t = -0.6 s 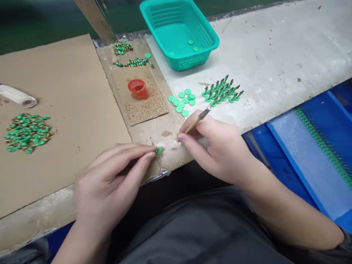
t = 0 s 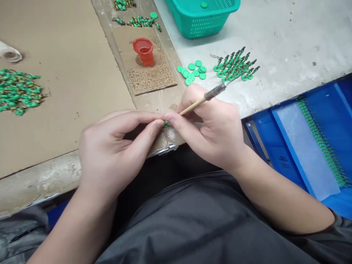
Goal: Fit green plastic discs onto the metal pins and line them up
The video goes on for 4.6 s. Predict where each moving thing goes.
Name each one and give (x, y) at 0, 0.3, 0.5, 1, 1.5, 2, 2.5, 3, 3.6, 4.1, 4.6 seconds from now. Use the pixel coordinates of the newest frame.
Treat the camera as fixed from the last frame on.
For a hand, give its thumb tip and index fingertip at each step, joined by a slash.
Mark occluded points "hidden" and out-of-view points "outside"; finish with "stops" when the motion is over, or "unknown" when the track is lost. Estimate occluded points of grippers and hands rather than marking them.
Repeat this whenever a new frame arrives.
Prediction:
wooden stick with needle tip: (200, 102) (193, 104) (181, 120) (194, 84) (185, 77) (180, 72) (160, 75) (197, 80) (200, 101) (197, 101) (159, 101)
left hand: (158, 120)/(164, 121) (157, 121)/(164, 121) (157, 122)/(165, 122) (157, 120)/(161, 121) (155, 119)/(159, 119) (155, 120)/(159, 120) (150, 122)/(156, 117) (158, 125)/(162, 124) (160, 125)/(160, 129) (161, 125)/(162, 129) (156, 125)/(157, 133)
right hand: (165, 113)/(167, 117) (162, 115)/(160, 119) (157, 127)/(154, 130) (169, 106)/(174, 116) (155, 105)/(165, 118) (153, 102)/(164, 117) (146, 104)/(157, 117) (173, 106)/(182, 119) (164, 120)/(169, 130) (162, 120)/(170, 131) (156, 117)/(164, 130)

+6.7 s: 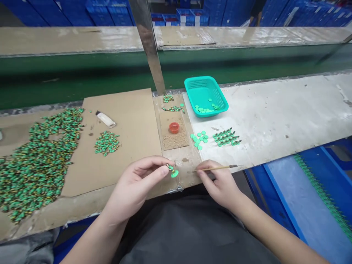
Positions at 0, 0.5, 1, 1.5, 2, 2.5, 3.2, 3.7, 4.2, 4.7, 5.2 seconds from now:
wooden stick with needle tip: (216, 169) (215, 170) (217, 171) (254, 182) (263, 183) (257, 166) (249, 167) (245, 164) (251, 168) (248, 171) (223, 156)
green plastic disc: (174, 174) (177, 164) (197, 164) hidden hidden hidden hidden hidden hidden hidden hidden
small green and gold pin piece: (171, 168) (174, 155) (192, 157) hidden hidden hidden hidden hidden hidden hidden hidden
left hand: (174, 167)/(173, 167) (179, 150)/(176, 158) (201, 157)/(188, 156) (232, 141)/(228, 143) (231, 137)/(227, 138) (202, 136)/(198, 134) (203, 132)/(199, 126) (198, 133)/(194, 126) (190, 141)/(185, 144) (178, 160)/(179, 156) (174, 162)/(175, 161)
right hand: (199, 170)/(197, 173) (199, 170)/(196, 173) (201, 173)/(199, 176) (238, 178)/(235, 181) (248, 176)/(244, 179) (259, 172)/(243, 169) (246, 168)/(235, 174) (245, 168)/(231, 169) (250, 176)/(238, 159) (253, 164)/(233, 165) (211, 149)/(206, 154)

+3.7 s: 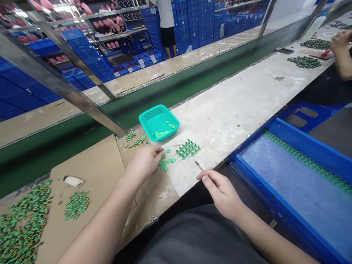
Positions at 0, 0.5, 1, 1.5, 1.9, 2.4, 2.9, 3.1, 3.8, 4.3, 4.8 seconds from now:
wooden stick with needle tip: (203, 172) (206, 174) (191, 182) (170, 177) (149, 160) (134, 150) (130, 149) (130, 148) (128, 157) (149, 190) (150, 192)
green plastic disc: hidden hidden (153, 188) (150, 194) (148, 195) (152, 197) stops
left hand: (166, 157)/(162, 152) (156, 169)/(155, 173) (147, 194)/(151, 188) (144, 197)/(147, 195) (141, 209)/(146, 200) (142, 213)/(147, 204) (143, 221)/(152, 210) (146, 221)/(153, 210) (145, 221)/(153, 207) (148, 219)/(156, 208) (149, 219)/(155, 206)
right hand: (201, 176)/(195, 181) (205, 182)/(194, 170) (191, 175)/(182, 181) (158, 176)/(162, 179) (134, 165)/(146, 168) (123, 160)/(135, 163) (122, 160)/(134, 164) (123, 160)/(135, 163) (122, 168)/(130, 172) (138, 198)/(142, 202) (137, 199)/(143, 204)

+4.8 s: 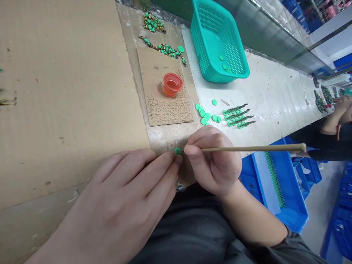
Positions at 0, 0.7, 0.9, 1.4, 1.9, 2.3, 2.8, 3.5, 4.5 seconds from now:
wooden stick with needle tip: (237, 150) (260, 124) (251, 15) (201, 33) (204, 33) (256, 109) (233, 144) (231, 143) (256, 134)
left hand: (170, 183)/(180, 167) (168, 185)/(180, 164) (165, 184)/(179, 167) (162, 178)/(177, 166) (166, 181)/(179, 166) (166, 181)/(178, 166) (171, 181)/(178, 171) (169, 182)/(178, 172) (170, 178)/(185, 162)
right hand: (185, 150)/(190, 162) (205, 127)/(203, 138) (194, 44)/(200, 81) (168, 43)/(187, 78) (171, 41)/(190, 77) (205, 112)/(205, 125) (188, 150)/(193, 159) (185, 149)/(193, 159) (212, 137)/(205, 143)

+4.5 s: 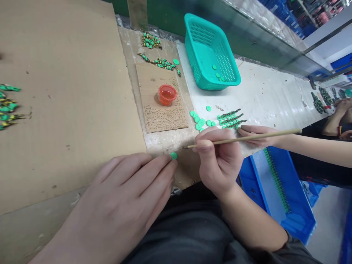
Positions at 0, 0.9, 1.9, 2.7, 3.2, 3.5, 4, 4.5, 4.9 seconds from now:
wooden stick with needle tip: (239, 139) (197, 184) (202, 183) (225, 234) (221, 170) (229, 138) (218, 129) (224, 143) (215, 132)
small green and gold pin piece: hidden hidden hidden hidden (165, 170) (174, 161) (174, 160) (178, 161) (176, 160)
left hand: (165, 182)/(180, 166) (144, 184)/(152, 173) unknown
right hand: (201, 142)/(196, 148) (176, 171)/(173, 176) (180, 172)/(178, 177) (189, 249)/(187, 259) (221, 163)/(210, 149) (221, 147)/(226, 141) (211, 150)/(213, 144) (214, 160)/(207, 161) (192, 156)/(193, 163)

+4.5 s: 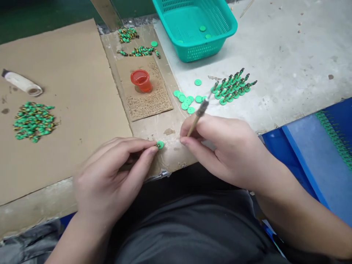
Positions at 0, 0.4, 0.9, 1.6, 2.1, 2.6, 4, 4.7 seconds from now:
wooden stick with needle tip: (197, 117) (180, 106) (174, 105) (192, 106) (179, 121) (191, 109) (179, 111) (222, 121)
right hand: (182, 139)/(176, 141) (155, 137)/(161, 145) (153, 141)/(151, 143) (153, 141)/(159, 145) (150, 144)/(145, 143) (166, 138)/(173, 146) (158, 138)/(168, 148) (184, 136)/(185, 147)

